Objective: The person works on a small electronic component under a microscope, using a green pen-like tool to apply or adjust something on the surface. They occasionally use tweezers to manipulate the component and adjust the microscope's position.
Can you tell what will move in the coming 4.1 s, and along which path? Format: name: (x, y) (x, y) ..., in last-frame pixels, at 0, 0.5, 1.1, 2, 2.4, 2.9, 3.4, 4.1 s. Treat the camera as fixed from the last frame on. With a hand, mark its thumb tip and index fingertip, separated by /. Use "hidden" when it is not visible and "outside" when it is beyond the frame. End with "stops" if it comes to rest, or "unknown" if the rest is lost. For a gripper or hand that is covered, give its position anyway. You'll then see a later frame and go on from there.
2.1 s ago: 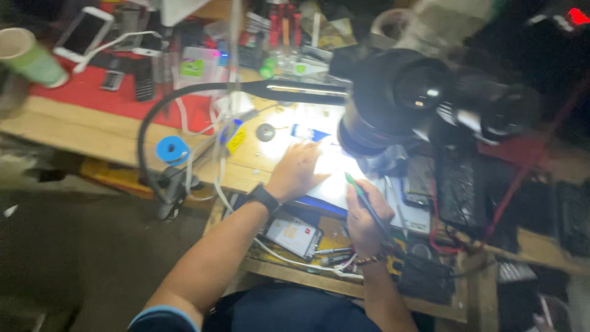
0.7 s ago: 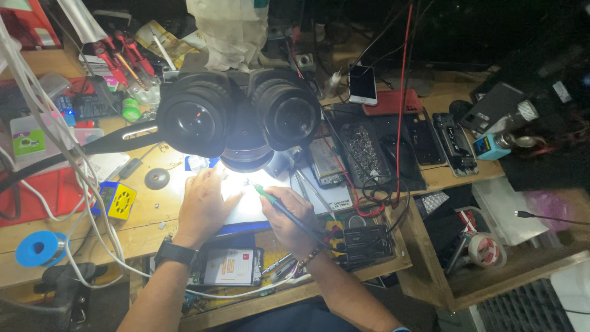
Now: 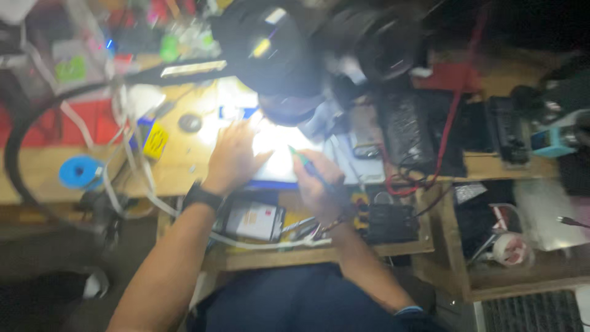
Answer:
left hand: (274, 150)/(261, 123) (272, 150)/(261, 111) (269, 151)/(258, 129) stops

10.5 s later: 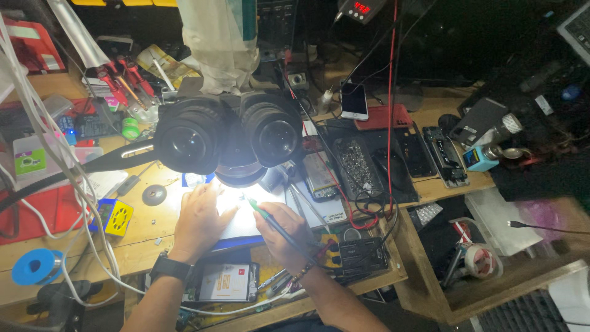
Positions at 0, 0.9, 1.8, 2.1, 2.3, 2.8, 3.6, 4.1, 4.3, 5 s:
soldering iron with green grip: (274, 223) (275, 223) (289, 205) (285, 206) (285, 205) (283, 209) stops
left hand: (234, 209)/(221, 189) (235, 210)/(221, 189) (238, 208)/(222, 172) (237, 208)/(221, 172) (237, 208)/(221, 173) (235, 211)/(221, 192) stops
right hand: (255, 216)/(260, 204) (257, 216)/(261, 205) (268, 201)/(270, 194) (263, 204)/(265, 194) (262, 204)/(265, 197) (259, 206)/(261, 199) stops

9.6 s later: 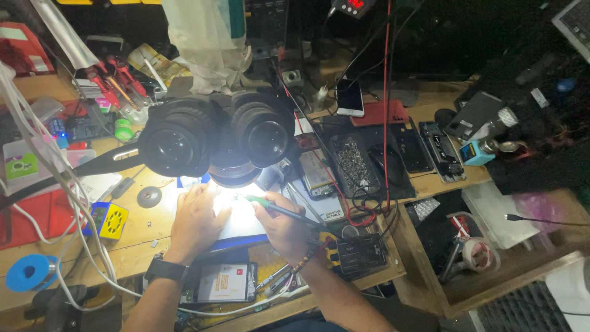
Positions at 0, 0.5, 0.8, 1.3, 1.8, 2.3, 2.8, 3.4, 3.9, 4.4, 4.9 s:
soldering iron with green grip: (277, 208) (277, 209) (279, 209) (279, 208) (284, 212) (379, 208) (325, 75) (302, 76) hidden hidden hidden
right hand: (254, 204)/(258, 198) (254, 204)/(258, 199) (254, 203)/(258, 199) (254, 203)/(257, 197) (263, 209)/(267, 203) (352, 195)/(359, 190) (295, 49)/(298, 60) (272, 70)/(273, 66) (469, 218)/(471, 211) (457, 309)/(459, 305) (492, 303)/(493, 301)

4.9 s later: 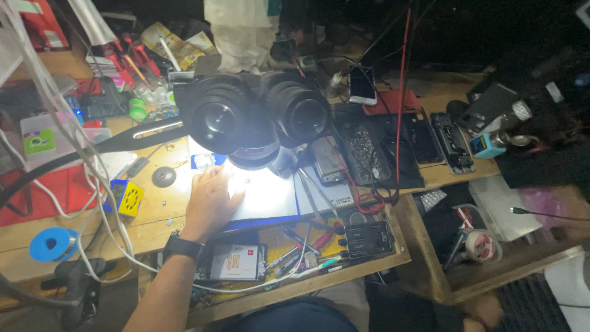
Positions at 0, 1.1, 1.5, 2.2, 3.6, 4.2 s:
left hand: (241, 192)/(232, 171) (241, 194)/(231, 175) (242, 192)/(231, 170) (245, 192)/(235, 166) (238, 193)/(225, 192) (243, 192)/(233, 167)
right hand: (493, 291)/(494, 290) (297, 234)/(299, 227) (316, 222)/(321, 226) (273, 297)/(287, 293) (320, 266)/(321, 262) (307, 267)/(308, 266)

